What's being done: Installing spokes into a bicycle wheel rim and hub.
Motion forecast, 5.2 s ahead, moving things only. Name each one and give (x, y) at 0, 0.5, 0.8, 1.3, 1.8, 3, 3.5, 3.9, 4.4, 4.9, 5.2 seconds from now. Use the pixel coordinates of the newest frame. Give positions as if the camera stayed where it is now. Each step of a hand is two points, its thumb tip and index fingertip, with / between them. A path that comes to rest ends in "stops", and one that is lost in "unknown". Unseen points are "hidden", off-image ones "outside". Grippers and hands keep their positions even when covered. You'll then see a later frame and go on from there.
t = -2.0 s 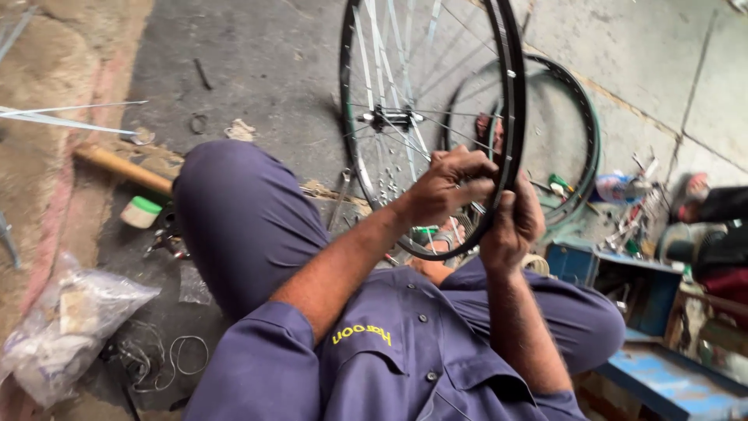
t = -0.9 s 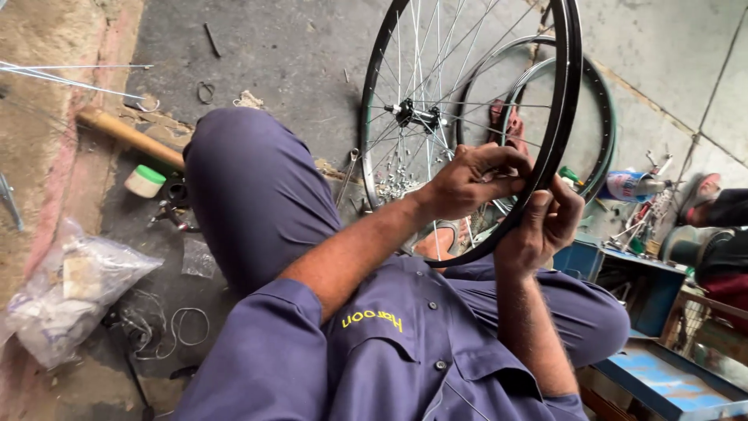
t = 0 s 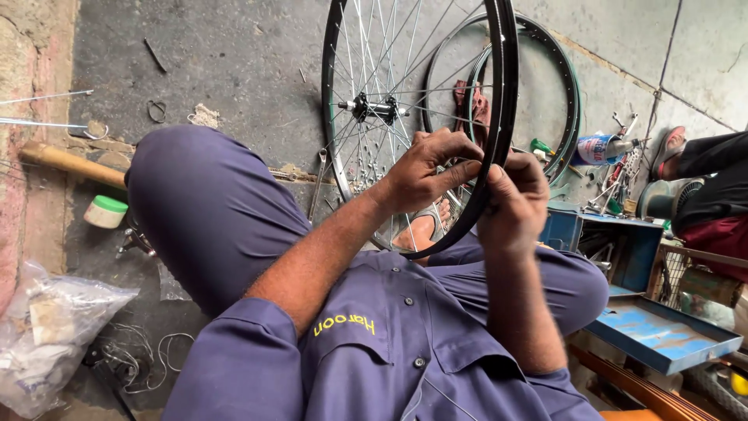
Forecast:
black spoked bicycle wheel: (418, 98) (412, 112) (414, 106) (424, 107) (414, 103) stops
left hand: (477, 167)/(478, 163) (478, 172)/(484, 167) (481, 179)/(490, 168) (488, 187)/(497, 175) (486, 190)/(494, 184) (485, 187)/(491, 183) (483, 190)/(491, 187) (482, 191)/(490, 191) (481, 196)/(486, 193) (483, 187)/(485, 186) (486, 181)/(484, 183)
right hand: (498, 168)/(501, 165) (496, 177)/(511, 174) (503, 180)/(502, 178) (509, 188)/(517, 185) (497, 195)/(501, 187) (498, 190)/(505, 184) (491, 194)/(495, 190) (490, 196)/(493, 192) (490, 197)/(499, 191) (492, 196)/(496, 167) (495, 193)/(499, 159)

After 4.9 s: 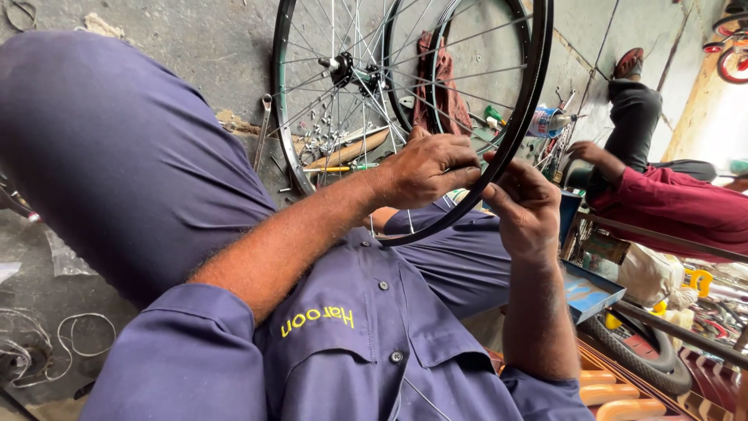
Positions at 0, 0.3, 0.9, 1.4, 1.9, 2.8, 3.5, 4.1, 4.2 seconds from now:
black spoked bicycle wheel: (409, 75) (410, 75) (414, 72) (420, 76) (456, 93) (465, 108) (455, 110) stops
left hand: (479, 180)/(478, 178) (482, 173)/(477, 174) (468, 170)/(459, 170) (484, 177)/(480, 173) (476, 185)/(479, 185) (486, 195)/(483, 191) (471, 194)/(481, 184) (480, 191)/(486, 192) (481, 194)/(490, 191)
right hand: (485, 190)/(493, 159) (490, 187)/(498, 151) (490, 184)/(496, 153) (503, 176)/(503, 151) (506, 193)/(529, 163) (494, 199)/(500, 172) (500, 198)/(507, 169) (498, 200)/(501, 171) (496, 199)/(498, 170)

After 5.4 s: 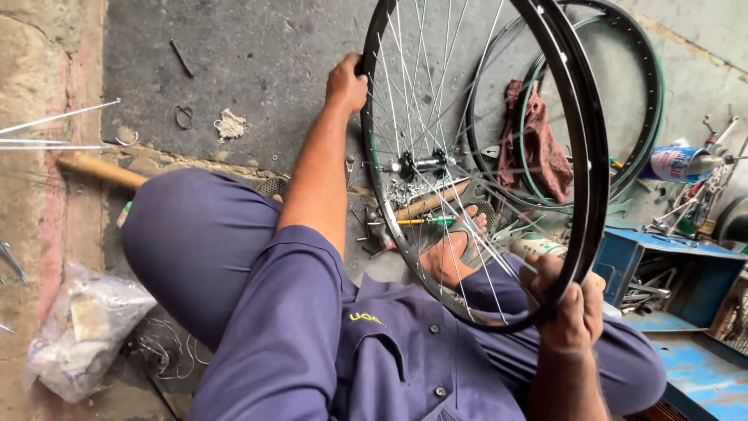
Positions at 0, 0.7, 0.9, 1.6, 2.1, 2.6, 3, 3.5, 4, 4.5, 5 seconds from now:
black spoked bicycle wheel: (477, 150) (478, 167) (478, 169) (480, 171) (502, 141) (499, 130) (490, 134) (488, 145) (474, 142) (477, 152) (467, 162)
left hand: (361, 77)/(361, 61) (376, 60)/(372, 40) (375, 56)/(373, 36) (392, 19)/(391, 7) (361, 82)/(357, 63) (357, 88)/(348, 66) (350, 96)/(347, 87) (400, 154)/(396, 146) (437, 145)/(427, 133) (535, 225)/(536, 220) (539, 230)/(553, 217)
right hand: (576, 291)/(544, 267) (573, 314)/(542, 297) (571, 314)/(542, 289) (571, 312)/(542, 289) (602, 292)/(572, 288) (604, 276)/(570, 283) (605, 258)/(575, 254) (591, 214)/(556, 213) (567, 205)/(536, 199) (596, 194)/(606, 173) (606, 155)/(585, 144)

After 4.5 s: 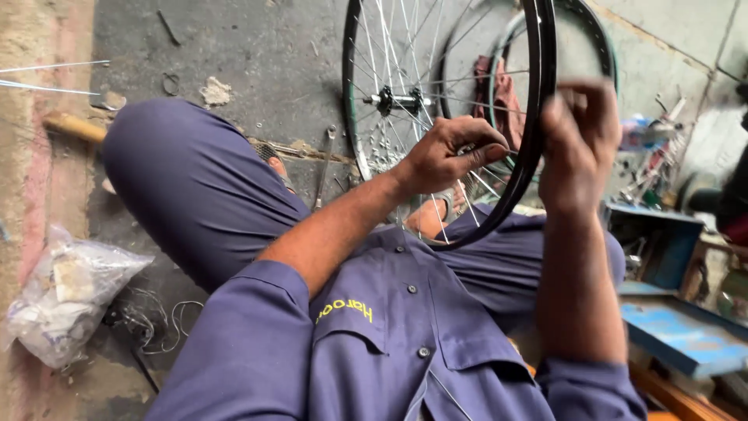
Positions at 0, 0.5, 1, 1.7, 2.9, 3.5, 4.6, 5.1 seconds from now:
black spoked bicycle wheel: (444, 88) (439, 108) (440, 134) (436, 137) (457, 83) (449, 85) stops
left hand: (501, 153)/(503, 152) (506, 160)/(517, 147) (487, 122)/(504, 116) (483, 126)/(500, 125) (507, 133)/(514, 126) (498, 131)/(512, 130) (504, 122)/(511, 132) (505, 121)/(514, 131)
right hand: (549, 109)/(556, 91) (559, 88)/(541, 84) (468, 152)/(471, 148) (387, 222)/(384, 215) (559, 134)/(543, 131) (525, 133)/(525, 117) (528, 125)/(525, 111) (529, 121)/(526, 106)

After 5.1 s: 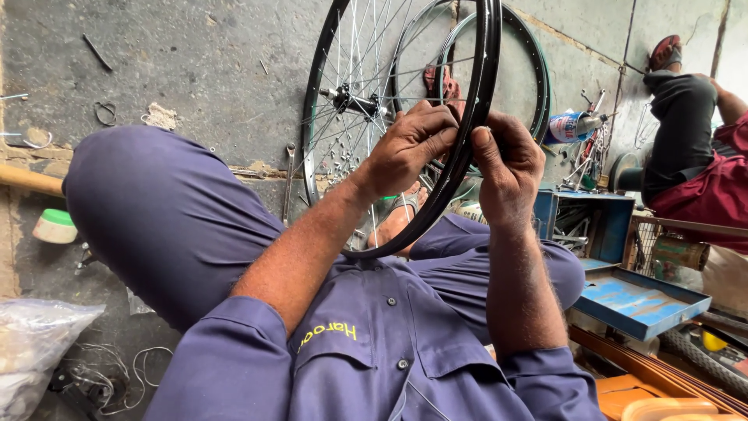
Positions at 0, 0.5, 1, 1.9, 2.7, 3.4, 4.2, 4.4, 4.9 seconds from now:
black spoked bicycle wheel: (400, 102) (404, 87) (407, 81) (438, 92) (439, 94) (438, 94) stops
left hand: (457, 132)/(466, 140) (408, 102)/(390, 100) (447, 142)/(448, 141) (464, 148)/(459, 138) (465, 146)/(461, 138) (463, 146)/(459, 138) (463, 144)/(459, 136) (460, 143)/(455, 134) (453, 157)/(462, 141)
right hand: (479, 131)/(474, 116) (493, 104)/(484, 97) (510, 82)/(499, 80) (493, 188)/(488, 175) (489, 189)/(479, 182) (492, 188)/(481, 186) (496, 197)/(495, 189) (496, 185)/(501, 175) (486, 167)/(493, 158)

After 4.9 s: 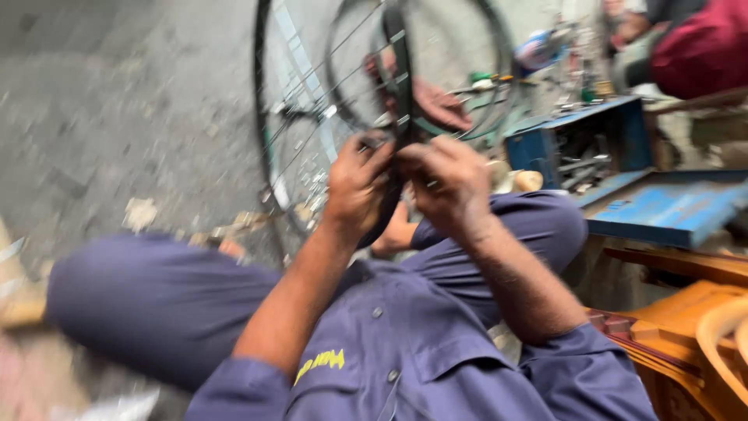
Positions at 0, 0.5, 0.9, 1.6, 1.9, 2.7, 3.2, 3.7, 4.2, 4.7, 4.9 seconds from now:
black spoked bicycle wheel: (330, 105) (359, 97) (365, 104) (350, 103) (353, 103) (327, 100) (307, 106) (301, 108) (299, 106) (298, 101) (299, 100)
left hand: (382, 156)/(384, 139) (383, 151)/(382, 141) (396, 150)/(391, 139) (398, 162)/(398, 160) (400, 164)/(402, 161) (405, 165)/(397, 146) (399, 164)/(404, 144) (389, 150)/(393, 137) (386, 147)/(391, 138) (316, 149)/(306, 154) (319, 146)/(315, 146)
right hand: (406, 160)/(405, 151) (411, 164)/(419, 150) (409, 165)/(410, 130) (409, 172)/(406, 134) (409, 172)/(410, 136) (386, 101)/(393, 86) (372, 98)/(385, 86) (358, 90)/(372, 72) (351, 80)/(365, 63) (351, 53)/(366, 46) (350, 47)/(363, 39)

